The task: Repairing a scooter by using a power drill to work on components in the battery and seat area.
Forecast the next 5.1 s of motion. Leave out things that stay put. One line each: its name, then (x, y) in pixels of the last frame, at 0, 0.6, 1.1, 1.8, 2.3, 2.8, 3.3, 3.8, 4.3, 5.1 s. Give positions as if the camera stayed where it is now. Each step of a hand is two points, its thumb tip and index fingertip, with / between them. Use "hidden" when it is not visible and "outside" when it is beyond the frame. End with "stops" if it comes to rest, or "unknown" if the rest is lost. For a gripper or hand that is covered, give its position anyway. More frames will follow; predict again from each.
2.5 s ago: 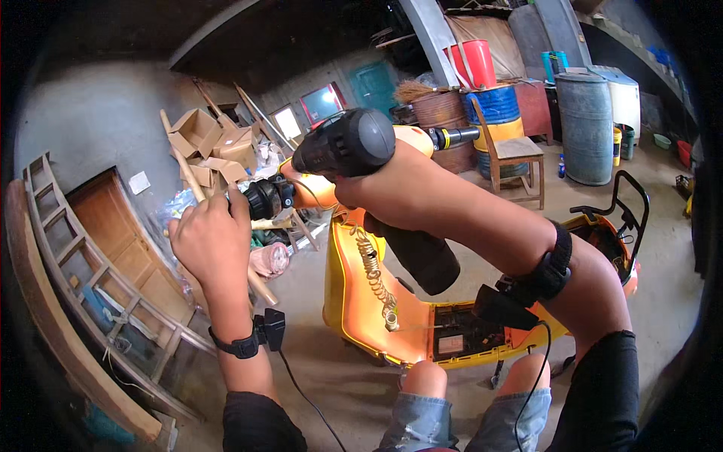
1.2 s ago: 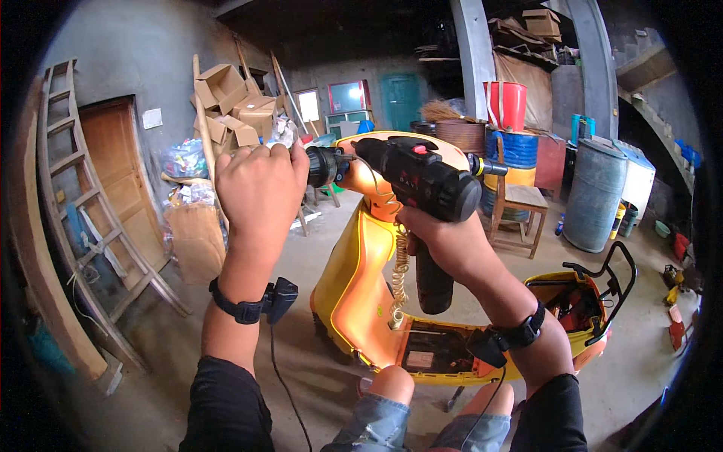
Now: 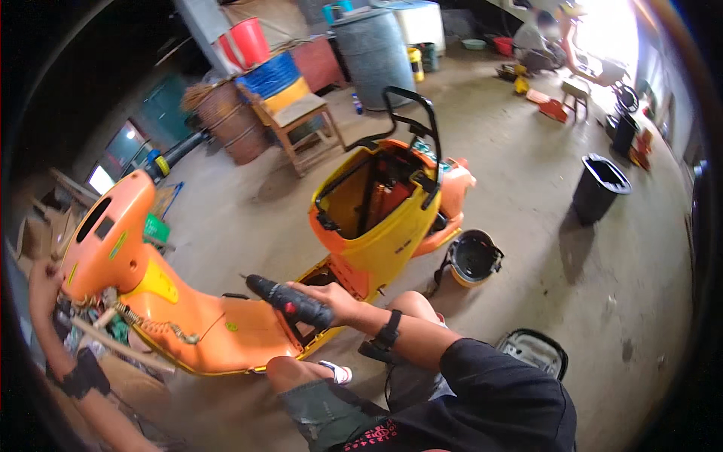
black cordless power drill: (291, 303) (293, 319) (291, 310) (111, 244) (94, 255) (93, 256) (93, 255) (89, 266) (95, 267) (109, 269)
orange and yellow scooter handlebar: (107, 237) (116, 232) (119, 228) (123, 239) (121, 253) (119, 257) (119, 260) (111, 264) (113, 246) (109, 225)
left hand: (53, 274)/(50, 270) (65, 266)/(63, 268) (69, 268)/(66, 269) (102, 288)/(78, 280) (101, 288)/(78, 285) (99, 289)/(75, 285) (101, 291)/(79, 288) (99, 289)/(76, 287) (100, 289)/(76, 283) (80, 275)/(72, 264)
right hand: (308, 320)/(291, 281) (308, 332)/(293, 296) (300, 329)/(287, 294) (117, 279)/(114, 266) (104, 291)/(103, 278) (100, 293)/(103, 284) (103, 287)/(105, 275) (96, 304)/(93, 284) (102, 306)/(101, 288) (117, 302)/(115, 289)

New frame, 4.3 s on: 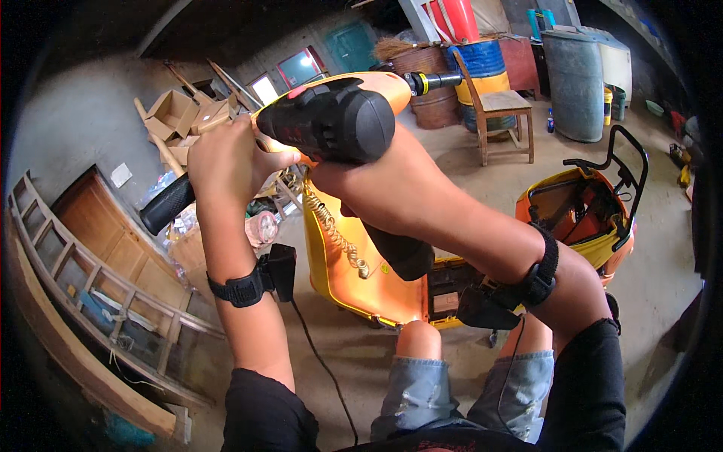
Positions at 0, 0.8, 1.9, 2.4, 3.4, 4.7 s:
black cordless power drill: (334, 127) (358, 139) (574, 360) (612, 383) (632, 374) (630, 366)
orange and yellow scooter handlebar: (311, 130) (321, 107) (331, 116) stops
left hand: (291, 161)/(254, 141) (275, 131)/(263, 118) (387, 321)/(381, 316) (475, 342)/(481, 352) (522, 345)/(527, 348) (472, 257)/(480, 259)
right hand: (321, 174)/(320, 154) (346, 180)/(347, 165) (555, 378)/(558, 366) (610, 399)/(603, 382) (632, 393)/(632, 360) (623, 344)/(617, 341)

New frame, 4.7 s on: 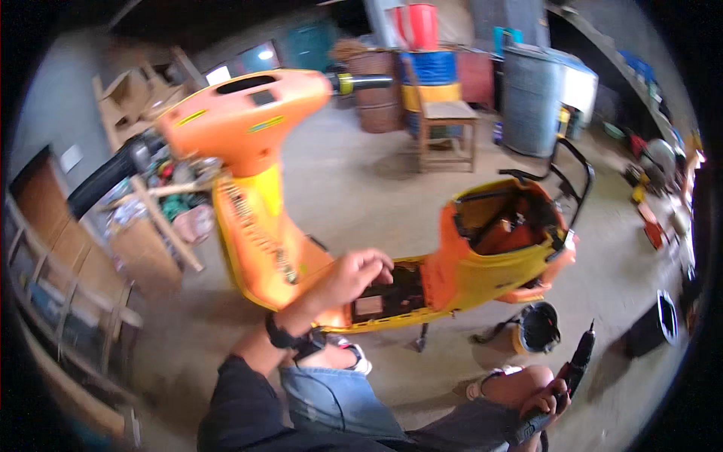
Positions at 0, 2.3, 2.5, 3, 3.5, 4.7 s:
black cordless power drill: (571, 375) (506, 344) (493, 350) (430, 344) (408, 292) (369, 68)
orange and yellow scooter handlebar: (243, 113) (242, 110) (248, 107) (245, 109) (241, 114) (221, 126)
left hand: (379, 262)/(389, 264) (109, 131)/(101, 167) (114, 124)/(107, 153) (112, 131)/(105, 162) (106, 131)/(99, 163) (93, 149)/(83, 171)
right hand: (560, 353)/(553, 350) (501, 362)/(494, 348) (488, 369)/(482, 352) (440, 365)/(418, 354) (406, 314)/(397, 294) (358, 94)/(353, 89)

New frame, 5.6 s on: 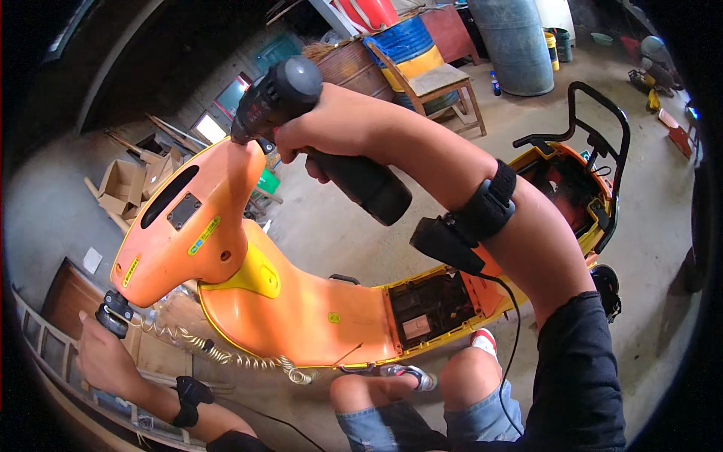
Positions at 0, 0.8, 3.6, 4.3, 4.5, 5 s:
black cordless power drill: (280, 104) (279, 91) (521, 350) (554, 367) (542, 332) (295, 116)
orange and yellow scooter handlebar: (190, 224) (192, 219) hidden (225, 297) (239, 274) (224, 246)
left hand: (87, 315)/(85, 319) (86, 311)/(94, 327) (157, 341)/(151, 352) (126, 377)/(140, 403) (161, 388)/(158, 396) (166, 381)/(158, 379)
right hand: (288, 149)/(284, 145) (283, 132)/(283, 131) (526, 360)/(516, 358) (549, 374)/(541, 380) (541, 366)/(521, 360) (276, 152)/(276, 176)

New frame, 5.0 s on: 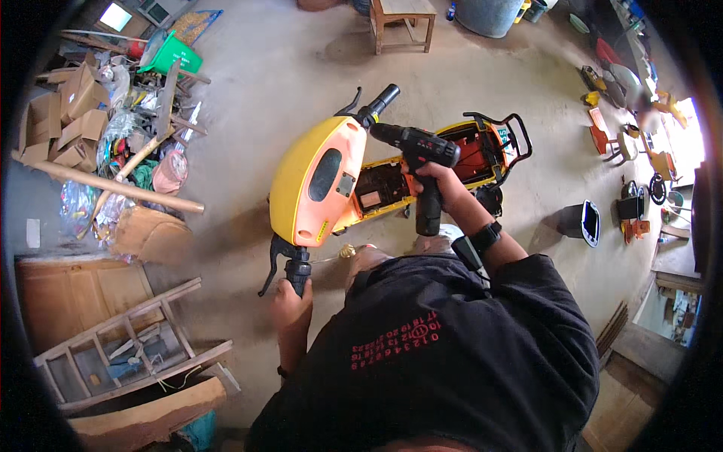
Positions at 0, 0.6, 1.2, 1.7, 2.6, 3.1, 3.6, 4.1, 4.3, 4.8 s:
black cordless power drill: (423, 151) (403, 145) (398, 149) (397, 153) (398, 153) (395, 155) (393, 153) (394, 154) (393, 156) (399, 157)
left hand: (309, 282)/(291, 288) (296, 283)/(280, 286) (327, 123)/(327, 120) (324, 129)/(331, 123) (328, 127)/(334, 122) (328, 130)/(333, 126) (330, 130)/(332, 124) (336, 132)/(333, 124) (334, 131)/(334, 124) (335, 125)/(339, 120)
right hand: (422, 173)/(408, 172) (407, 165)/(397, 163) (398, 171)/(392, 165) (395, 174)/(390, 168) (397, 174)/(394, 170) (394, 175)/(391, 166) (394, 175)/(393, 167) (393, 175)/(389, 168) (393, 175)/(387, 167) (397, 178)/(392, 172)

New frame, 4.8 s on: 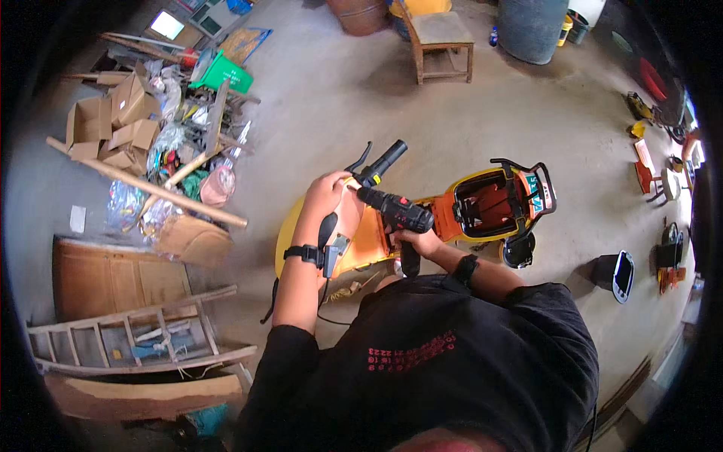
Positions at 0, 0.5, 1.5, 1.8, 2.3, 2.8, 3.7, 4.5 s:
black cordless power drill: (401, 215) (402, 211) (408, 204) (412, 205) (473, 248) (509, 375) (534, 394) (543, 364)
left hand: (341, 180)/(346, 173) (339, 181)/(347, 174) (351, 190)/(351, 186) (355, 193)/(351, 190) (362, 185)/(361, 181) (442, 255)/(437, 264) (516, 247)/(513, 249) (585, 310)/(586, 303)
right hand: (397, 236)/(392, 230) (400, 231)/(394, 230) (407, 223)/(396, 227) (410, 224)/(401, 228) (471, 269)/(467, 260) (501, 376)/(499, 380) (529, 395)/(526, 398) (534, 373)/(530, 373)

